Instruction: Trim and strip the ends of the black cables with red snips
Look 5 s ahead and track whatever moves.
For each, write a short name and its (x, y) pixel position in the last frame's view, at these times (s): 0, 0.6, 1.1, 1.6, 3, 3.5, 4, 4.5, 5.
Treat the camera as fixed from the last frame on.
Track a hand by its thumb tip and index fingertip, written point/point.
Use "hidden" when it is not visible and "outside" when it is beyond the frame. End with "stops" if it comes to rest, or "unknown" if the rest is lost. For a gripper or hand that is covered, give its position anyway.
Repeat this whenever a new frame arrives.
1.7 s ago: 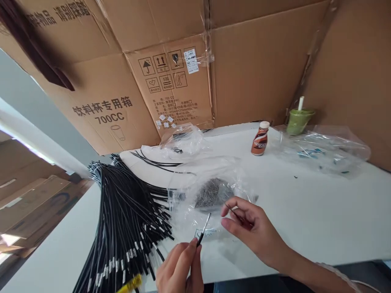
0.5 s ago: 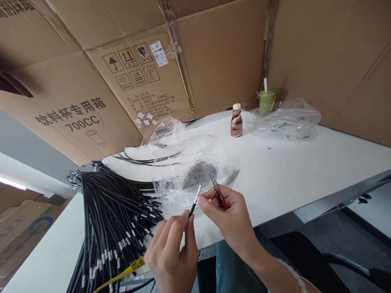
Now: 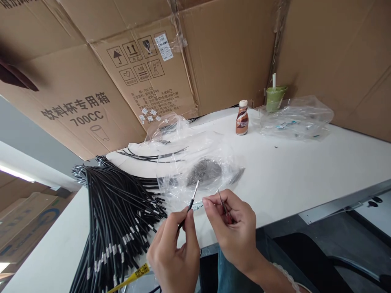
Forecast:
black cable with yellow tag: (190, 205) (180, 202) (182, 195) (184, 195) (161, 238) (157, 224) (157, 224) (151, 197) (130, 242)
red snips: (225, 209) (241, 226) (209, 195) (203, 191) (208, 171) (205, 168) (206, 158) (254, 195) (202, 239)
left hand: (189, 215)/(191, 222) (181, 209)/(182, 218) (183, 201)/(184, 207) (184, 200)/(187, 201) (190, 174)/(191, 179) (192, 173)/(188, 178) (189, 171)/(189, 177) (151, 209)/(149, 209) (124, 259)/(135, 248)
right hand: (204, 205)/(207, 216) (221, 209)/(218, 211) (198, 198)/(203, 198) (194, 194)/(201, 201) (200, 173)/(206, 177) (199, 172)/(204, 175) (202, 160)/(208, 163) (244, 204)/(253, 201) (210, 229)/(193, 223)

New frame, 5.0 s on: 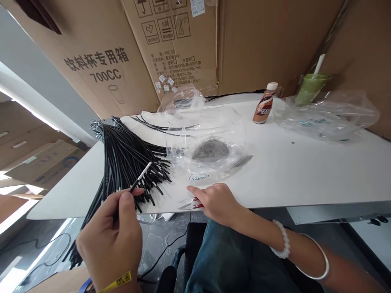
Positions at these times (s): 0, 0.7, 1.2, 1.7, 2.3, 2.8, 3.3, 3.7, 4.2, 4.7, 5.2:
black cable with yellow tag: (134, 186) (124, 187) (136, 182) (146, 178) (149, 181) (154, 188) (157, 190) (162, 192) (163, 192) (156, 189) (161, 190)
red snips: (194, 203) (199, 226) (199, 222) (200, 132) (200, 152) (187, 175) (184, 172) (191, 171) (194, 171) (187, 168) (189, 168)
left hand: (128, 195)/(138, 192) (121, 196)/(130, 193) unknown
right hand: (203, 198)/(189, 190) (208, 213)/(196, 209) (202, 207)/(201, 209) (205, 137)/(206, 138) (187, 153)/(205, 161) (158, 179)/(155, 178) (156, 180)/(152, 182) (166, 177)/(167, 182) (168, 177)/(172, 182) (160, 176)/(163, 181) (162, 173)/(161, 177)

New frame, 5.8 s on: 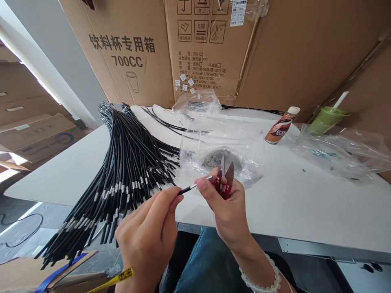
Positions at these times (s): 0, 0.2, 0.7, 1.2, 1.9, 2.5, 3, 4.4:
red snips: (224, 181) (224, 182) (222, 183) (215, 182) (216, 181) (202, 202) (202, 202) (217, 179)
left hand: (173, 196)/(181, 195) (173, 196)/(181, 194) (175, 195)/(180, 195) (176, 195)/(178, 196) (177, 195)/(184, 208) (178, 194)/(185, 202) (180, 195)/(185, 206) (180, 195)/(189, 207)
right hand: (197, 177)/(204, 195) (197, 179)/(205, 196) (195, 180)/(194, 187) (189, 183)/(188, 188) (195, 186)/(193, 189) (195, 206)/(185, 199) (194, 208)/(186, 200) (195, 179)/(195, 190)

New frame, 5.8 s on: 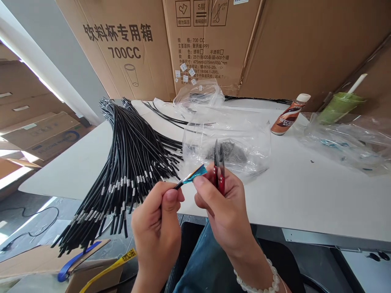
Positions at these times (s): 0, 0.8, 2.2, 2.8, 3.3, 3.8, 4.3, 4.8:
black cable with yellow tag: (178, 186) (177, 187) (160, 196) (126, 188) (142, 186) (156, 184) (165, 188) (174, 188)
red snips: (219, 168) (214, 173) (199, 182) (247, 157) (375, 124) (373, 131) (249, 188) (197, 190)
blue foil scrap: (196, 175) (197, 176) (176, 186) (234, 156) (357, 131) hidden hidden hidden
left hand: (171, 189)/(181, 202) (170, 187)/(181, 208) (153, 189)/(160, 222) (120, 188)/(131, 197) unknown
right hand: (191, 175)/(203, 192) (183, 177)/(207, 198) (171, 190)/(189, 202) (232, 154)/(239, 169) (383, 117)/(387, 122) (334, 132)/(338, 143) (224, 189)/(229, 183) (185, 193)/(198, 190)

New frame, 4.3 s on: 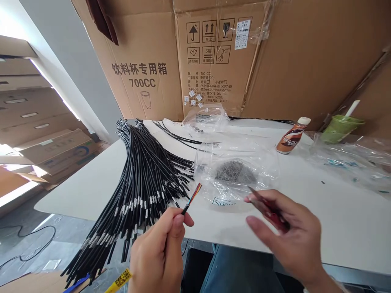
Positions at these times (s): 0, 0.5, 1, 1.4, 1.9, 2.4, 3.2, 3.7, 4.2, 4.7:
black cable with yellow tag: (185, 209) (193, 209) (199, 204) (209, 195) (187, 203) (218, 170) (221, 165) (216, 161) (219, 164) (221, 161)
red snips: (270, 212) (218, 212) (221, 203) (230, 194) (243, 163) (244, 175) (235, 163) (240, 167) (234, 167) (239, 160)
left hand: (179, 219)/(187, 228) (190, 216)/(197, 221) (197, 210)/(202, 215) (207, 196)/(212, 204) (225, 166)/(228, 177) (216, 167)/(220, 186) (219, 163)/(222, 178) (216, 164)/(216, 176) (222, 164)/(218, 179) (223, 160)/(219, 174)
right hand: (245, 212)/(248, 206) (209, 215)/(217, 213) (216, 203)/(222, 210) (225, 191)/(233, 202) (235, 161)/(247, 174) (239, 175)/(237, 180) (231, 160)/(239, 176) (236, 164)/(234, 172) (228, 166)/(232, 176) (235, 157)/(238, 173)

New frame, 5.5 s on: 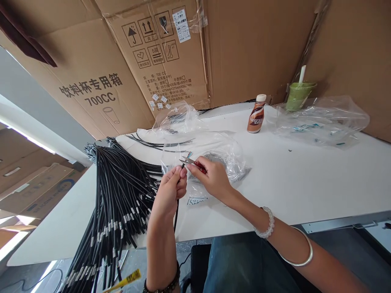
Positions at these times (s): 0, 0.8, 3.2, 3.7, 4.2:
black cable with yellow tag: (182, 167) (176, 202) hidden hidden (154, 270)
red snips: (195, 164) (203, 156) (199, 211) (193, 224) (171, 225)
left hand: (183, 163)/(182, 177) (172, 212)/(182, 213) unknown
right hand: (188, 165)/(199, 174) (201, 158)/(209, 172) (179, 223)/(190, 236) (166, 243)/(176, 251) (150, 247)/(155, 250)

